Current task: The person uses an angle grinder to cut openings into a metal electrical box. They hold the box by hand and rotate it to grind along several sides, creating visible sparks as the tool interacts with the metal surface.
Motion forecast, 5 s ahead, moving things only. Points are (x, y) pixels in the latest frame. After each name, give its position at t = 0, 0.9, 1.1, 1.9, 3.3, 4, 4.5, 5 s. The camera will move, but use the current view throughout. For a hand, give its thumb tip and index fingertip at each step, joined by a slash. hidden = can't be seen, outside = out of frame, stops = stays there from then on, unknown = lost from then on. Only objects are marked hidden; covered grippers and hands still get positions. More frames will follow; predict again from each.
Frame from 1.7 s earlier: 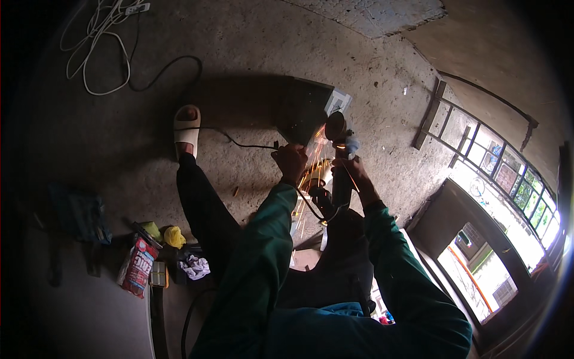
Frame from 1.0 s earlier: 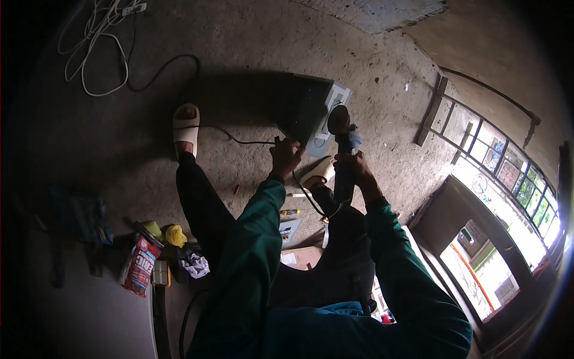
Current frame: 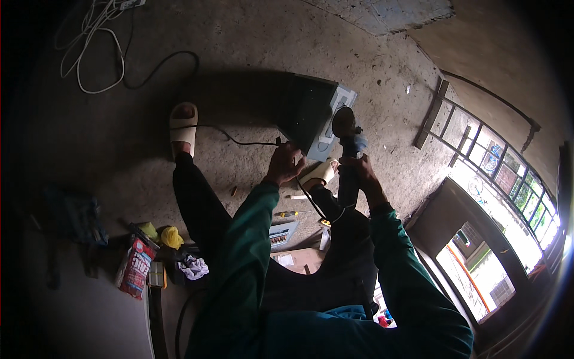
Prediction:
gray metal electrical box: (319, 115) (316, 114) (314, 111) (327, 118) (314, 115) (329, 123) (318, 112) (315, 102)
blue corded angle grinder: (351, 149) (347, 148) (348, 147) (368, 169) (364, 196) (346, 188) (331, 206) (336, 203)
left hand: (305, 158)/(301, 152) (307, 153)/(301, 151) (307, 155)/(301, 150) (255, 153)/(250, 153) (265, 138)/(267, 136) (296, 144)/(271, 123) (267, 88)/(296, 70) (308, 58)/(341, 62)
right hand: (344, 161)/(342, 160) (344, 156)/(343, 157) (343, 158)/(341, 157) (358, 174)/(354, 175) (364, 201)/(358, 193) (341, 191)/(337, 189) (325, 211)/(322, 209) (330, 211)/(332, 210)

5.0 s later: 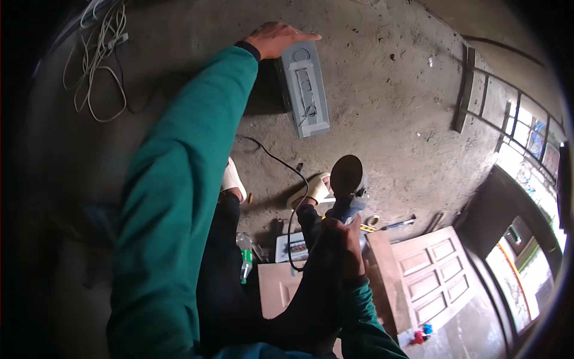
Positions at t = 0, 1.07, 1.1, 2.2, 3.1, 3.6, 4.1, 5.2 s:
gray metal electrical box: (302, 89) (311, 83) (311, 83) (301, 86) (301, 85) (310, 84) (312, 85) (309, 79)
blue corded angle grinder: (343, 208) (368, 163) (366, 161) (359, 131) (363, 128) stops
left hand: (285, 43)/(325, 37) (303, 133)/(301, 122) (304, 132)/(301, 122) (311, 126)/(308, 124) (297, 98)/(293, 94) (301, 53)/(294, 35) (308, 68)/(292, 62) (309, 73)/(303, 77)
right hand: (334, 218)/(339, 218) (358, 177)/(362, 170) (357, 175)/(361, 168) (360, 158)/(354, 147) (360, 156)/(362, 137) (364, 157)/(364, 146) (360, 158)/(361, 142) (362, 154)/(363, 141)

